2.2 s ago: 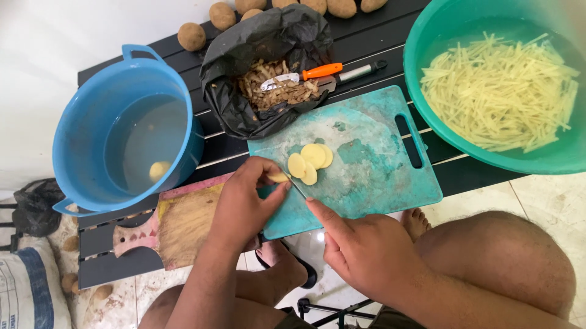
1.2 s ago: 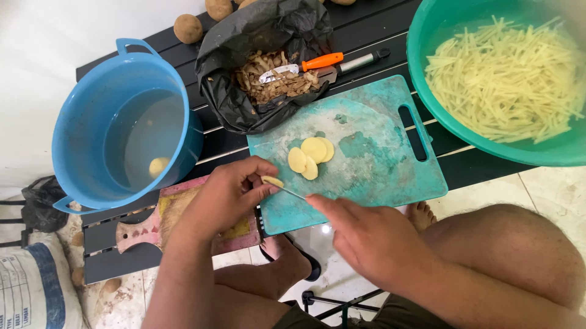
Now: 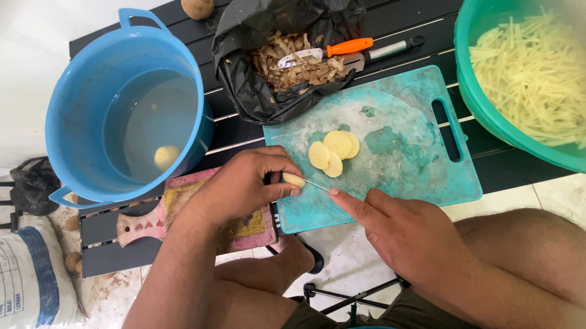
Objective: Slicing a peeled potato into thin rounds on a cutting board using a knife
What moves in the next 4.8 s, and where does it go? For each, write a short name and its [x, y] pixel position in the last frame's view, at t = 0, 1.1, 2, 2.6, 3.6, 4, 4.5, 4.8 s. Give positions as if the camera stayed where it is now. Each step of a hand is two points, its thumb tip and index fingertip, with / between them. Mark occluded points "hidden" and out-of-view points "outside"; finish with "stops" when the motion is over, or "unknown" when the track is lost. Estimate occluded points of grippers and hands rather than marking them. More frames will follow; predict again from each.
right hand: [371, 222]/[337, 193] [364, 221]/[331, 194] [363, 227]/[330, 196] [359, 236]/[331, 201] [371, 233]/[340, 193] [368, 235]/[336, 200] [364, 237]/[333, 197] [363, 230]/[331, 196]

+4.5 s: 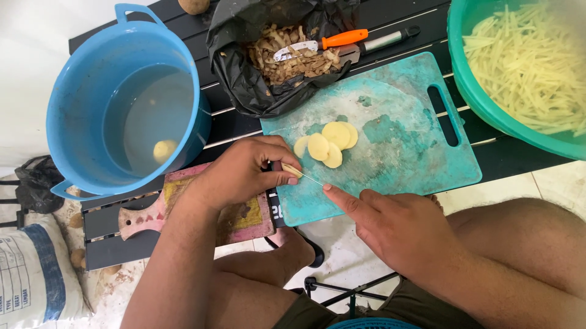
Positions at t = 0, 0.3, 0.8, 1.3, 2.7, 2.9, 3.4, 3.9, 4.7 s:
small knife with orange handle: [324, 186] [323, 184] [316, 181] [306, 177] [321, 183] [320, 181] [325, 174] [328, 189] [323, 188]
left hand: [299, 180]/[303, 174] [299, 180]/[303, 173] [299, 181]/[302, 174] [297, 182]/[301, 174] [306, 181]/[316, 146] [293, 176]/[303, 145] [288, 180]/[287, 164] [296, 184]/[300, 172] [297, 188]/[301, 180]
right hand: [361, 228]/[330, 187] [360, 220]/[328, 186] [353, 216]/[322, 184] [340, 211]/[310, 179] [346, 212]/[323, 179] [348, 214]/[325, 176] [360, 209]/[334, 173] [368, 218]/[335, 191] [363, 218]/[329, 192]

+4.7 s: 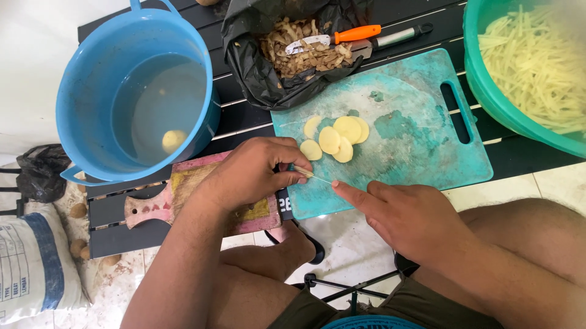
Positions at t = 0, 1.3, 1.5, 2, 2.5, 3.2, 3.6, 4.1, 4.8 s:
small knife with orange handle: [331, 183] [326, 182] [328, 182] [332, 170] [344, 169] [346, 159] [335, 177] [331, 181] [330, 177]
peeled potato chunk: [303, 171] [306, 172] [307, 171] [310, 158] [312, 159] [308, 174] [309, 170] [310, 167] [312, 166]
thin round potato slice: [310, 150] [310, 150] [310, 150] [317, 149] [324, 144] [330, 132] stops
left hand: [307, 181]/[311, 173] [310, 181]/[314, 170] [312, 179]/[319, 162] [302, 168]/[307, 141] [312, 168]/[309, 160] [307, 187]/[309, 172] [310, 180]/[307, 162] [310, 176]/[305, 169] [314, 171]/[309, 168]
right hand: [371, 214]/[338, 186] [358, 214]/[333, 180] [359, 212]/[334, 177] [359, 197]/[338, 163] [371, 189]/[348, 163] [375, 193]/[352, 161] [368, 219]/[345, 179] [365, 228]/[340, 185] [359, 227]/[338, 183]

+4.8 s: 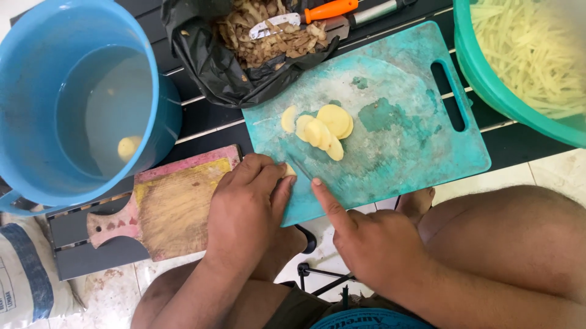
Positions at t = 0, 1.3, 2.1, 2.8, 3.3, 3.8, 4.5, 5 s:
small knife with orange handle: [310, 177] [303, 180] [305, 173] [302, 183] [303, 174] [299, 180] [298, 180] [301, 176]
right hand: [345, 229]/[319, 185] [335, 233]/[313, 188] [332, 228]/[312, 182] [332, 234]/[309, 190] [328, 227]/[309, 179] [326, 230]/[304, 188] [328, 238]/[305, 189] [330, 229]/[309, 185]

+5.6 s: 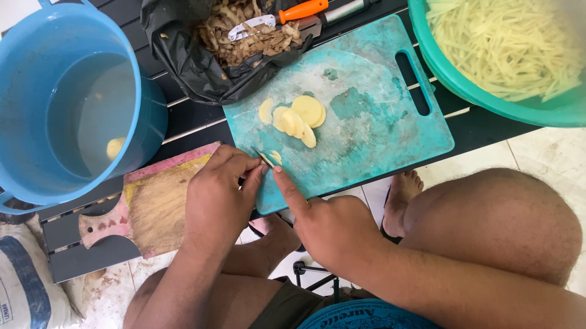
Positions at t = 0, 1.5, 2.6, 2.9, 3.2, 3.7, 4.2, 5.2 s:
small knife with orange handle: [274, 167] [277, 175] [272, 167] [277, 174] [278, 175] [274, 167] [277, 173] [295, 159]
left hand: [261, 167]/[258, 165] [260, 168]/[258, 166] [258, 168]/[257, 170] [257, 169]/[257, 168] [258, 168]/[258, 168] [257, 169]/[257, 168] [256, 167]/[257, 167] [267, 154]/[264, 152]
right hand: [301, 215]/[281, 173] [305, 225]/[281, 181] [303, 218]/[279, 171] [305, 222]/[283, 182] [307, 225]/[283, 182] [307, 216]/[281, 172] [308, 223]/[283, 181] [320, 197]/[307, 158]

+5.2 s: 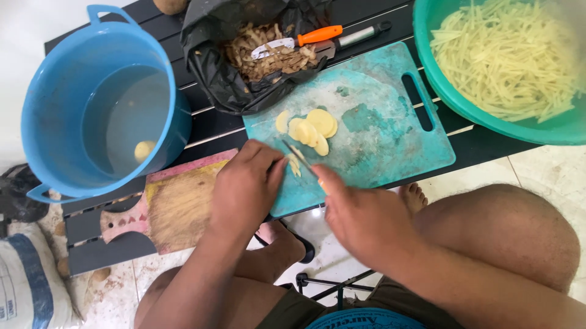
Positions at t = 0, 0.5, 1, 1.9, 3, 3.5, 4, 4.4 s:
small knife with orange handle: [309, 166] [307, 176] [304, 185] [319, 168] [316, 182] [309, 169] [332, 169] [313, 171]
thin oval potato slice: [282, 121] [282, 121] [282, 121] [280, 130] hidden [280, 173] [281, 174] [284, 170]
left hand: [283, 161]/[280, 159] [284, 181]/[300, 166] [256, 147]/[273, 124] [275, 137]/[281, 125] [245, 131]/[251, 128] [285, 183]/[287, 161] [285, 182]/[281, 165] [292, 183]/[275, 170]
right hand: [330, 203]/[319, 166] [340, 202]/[315, 173] [333, 213]/[319, 187] [343, 203]/[334, 174] [347, 218]/[332, 187] [334, 200]/[325, 176] [357, 203]/[345, 174] [341, 207]/[326, 167]

